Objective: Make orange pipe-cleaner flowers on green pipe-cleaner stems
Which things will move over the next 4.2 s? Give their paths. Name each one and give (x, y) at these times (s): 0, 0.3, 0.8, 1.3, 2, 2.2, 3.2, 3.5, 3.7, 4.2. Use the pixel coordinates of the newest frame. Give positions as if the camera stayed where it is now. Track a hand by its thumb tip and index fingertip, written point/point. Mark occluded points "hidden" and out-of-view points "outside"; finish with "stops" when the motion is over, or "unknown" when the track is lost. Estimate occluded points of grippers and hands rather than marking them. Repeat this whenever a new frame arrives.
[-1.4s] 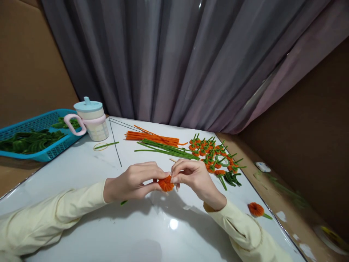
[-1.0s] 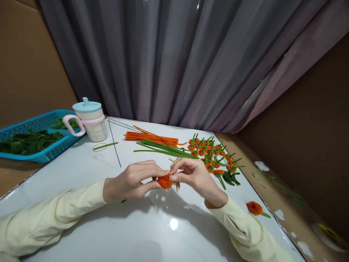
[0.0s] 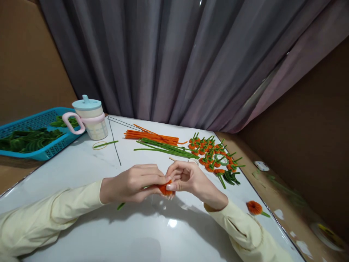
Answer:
orange pipe-cleaner flower with green stem: (166, 189) (166, 190) (167, 181) (165, 181) (166, 180) (167, 185) (165, 180) (167, 179) (169, 174) (166, 172)
left hand: (162, 190)/(172, 187) (163, 190)/(171, 187) (162, 186)/(172, 179) (163, 180)/(171, 179) (162, 182)/(172, 176) (163, 186)/(176, 179) (165, 185)/(170, 179) (165, 174)/(169, 171) (162, 168)/(166, 166) (164, 173)/(166, 173)
right hand: (166, 189)/(168, 179) (166, 187)/(170, 180) (176, 167)/(174, 176) (166, 171)/(165, 184) (166, 187)/(173, 187) (168, 185)/(176, 192) (169, 186)/(163, 186) (171, 184)/(166, 182) (172, 179)/(171, 177) (171, 174)/(170, 171)

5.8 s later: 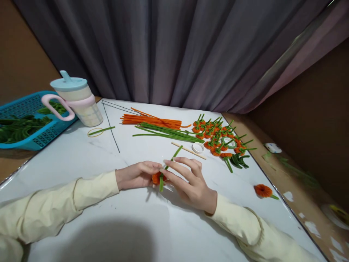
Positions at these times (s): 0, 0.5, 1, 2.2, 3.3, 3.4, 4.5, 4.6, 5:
orange pipe-cleaner flower with green stem: (158, 178) (160, 173) (165, 171) (166, 176) (164, 182) (163, 183) (166, 174) (166, 173) (169, 165)
left hand: (162, 170)/(166, 173) (167, 169)/(167, 168) (167, 174)/(173, 166) (169, 176)/(169, 173) (168, 182)/(167, 179) (167, 182)/(166, 180) (163, 178)/(167, 174) (163, 178)/(167, 171) (159, 168)/(163, 163)
right hand: (175, 177)/(162, 172) (180, 165)/(174, 165) (178, 168)/(169, 167) (176, 171)/(170, 174) (173, 176)/(168, 181) (172, 177)/(168, 182) (180, 169)/(172, 176) (180, 167)/(173, 174) (178, 162)/(176, 165)

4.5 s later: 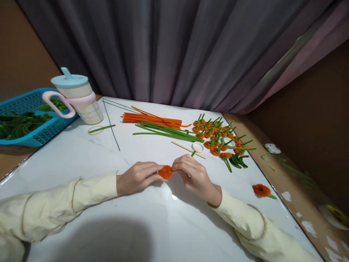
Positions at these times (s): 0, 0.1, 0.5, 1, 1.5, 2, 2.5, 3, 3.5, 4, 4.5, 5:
orange pipe-cleaner flower with green stem: (166, 172) (166, 172) (170, 163) (168, 164) (168, 164) (169, 166) (167, 166) (167, 167) (167, 170) (163, 168) (167, 166) (167, 164)
left hand: (163, 176)/(167, 172) (163, 176)/(167, 169) (160, 166)/(164, 162) (160, 166)/(163, 162) (161, 168)/(163, 163) (162, 168)/(164, 166) (161, 169)/(165, 168) (159, 173)/(164, 168) (155, 175)/(167, 174) (165, 176)/(172, 159) (168, 171)/(172, 166) (162, 164)/(163, 161)
right hand: (180, 167)/(172, 174) (180, 166)/(173, 172) (178, 160)/(177, 163) (178, 163)/(174, 168) (179, 162)/(175, 166) (178, 163)/(174, 167) (176, 164)/(173, 168) (176, 165)/(173, 169) (174, 166)/(173, 172) (173, 168)/(170, 171) (176, 168)/(167, 164) (171, 165)/(169, 161)

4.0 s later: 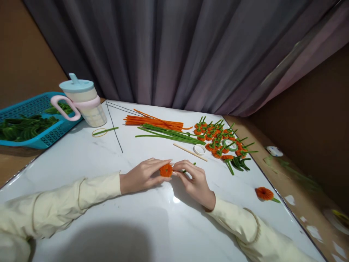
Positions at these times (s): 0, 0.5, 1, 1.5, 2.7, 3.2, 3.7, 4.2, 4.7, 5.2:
orange pipe-cleaner flower with green stem: (166, 170) (170, 168) (170, 166) (174, 166) (172, 173) (176, 165) (177, 147) (179, 148) (175, 149) (175, 149)
left hand: (168, 178)/(174, 161) (171, 173)/(174, 168) (164, 166)/(165, 163) (167, 170)/(169, 170) (170, 172)/(166, 166) (177, 163)/(181, 167) (178, 148)/(176, 149) (176, 145)/(175, 147) (175, 147)/(176, 148) (174, 151)/(178, 149)
right hand: (175, 170)/(172, 173) (178, 170)/(170, 166) (174, 167)/(171, 163) (177, 167)/(173, 163) (176, 175)/(167, 170) (182, 166)/(175, 159) (182, 150)/(177, 146) (183, 151)/(179, 149) (179, 156)/(174, 149) (179, 155)/(175, 149)

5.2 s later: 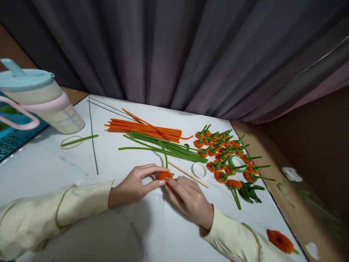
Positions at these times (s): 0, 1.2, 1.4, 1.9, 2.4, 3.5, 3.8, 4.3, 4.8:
orange pipe-cleaner flower with green stem: (165, 176) (164, 180) (164, 179) (163, 180) (167, 182) (164, 190) (166, 195) (164, 195) (164, 190)
left hand: (164, 180)/(169, 173) (167, 186)/(170, 178) (167, 184)/(169, 178) (168, 183)/(168, 180) (163, 183)/(170, 177) (168, 179)/(172, 188) (172, 195)/(176, 191) (169, 189)/(165, 191) (169, 201)/(171, 183)
right hand: (169, 188)/(164, 179) (167, 193)/(163, 185) (168, 193)/(163, 184) (167, 193)/(163, 185) (172, 188)/(170, 186) (181, 202)/(175, 203) (182, 202)/(175, 203) (181, 206)/(174, 209) (184, 203)/(178, 208)

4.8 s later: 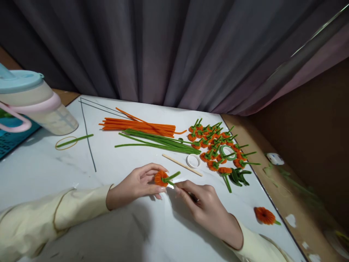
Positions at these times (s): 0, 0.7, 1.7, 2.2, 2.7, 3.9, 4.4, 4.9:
orange pipe-cleaner flower with green stem: (161, 179) (164, 185) (164, 189) (164, 189) (163, 192) (165, 191) (162, 188) (162, 189)
left hand: (165, 188)/(167, 173) (167, 183)/(176, 179) (167, 184)/(167, 199) (168, 182)/(163, 199) (169, 183)/(165, 201) (169, 186)/(163, 203) (170, 179)/(166, 193) (171, 179)/(163, 194)
right hand: (179, 188)/(174, 194) (170, 193)/(170, 198) (170, 196)/(168, 203) (169, 195)/(167, 199) (170, 196)/(167, 202) (169, 193)/(170, 202) (177, 192)/(166, 190) (174, 200)/(165, 197)

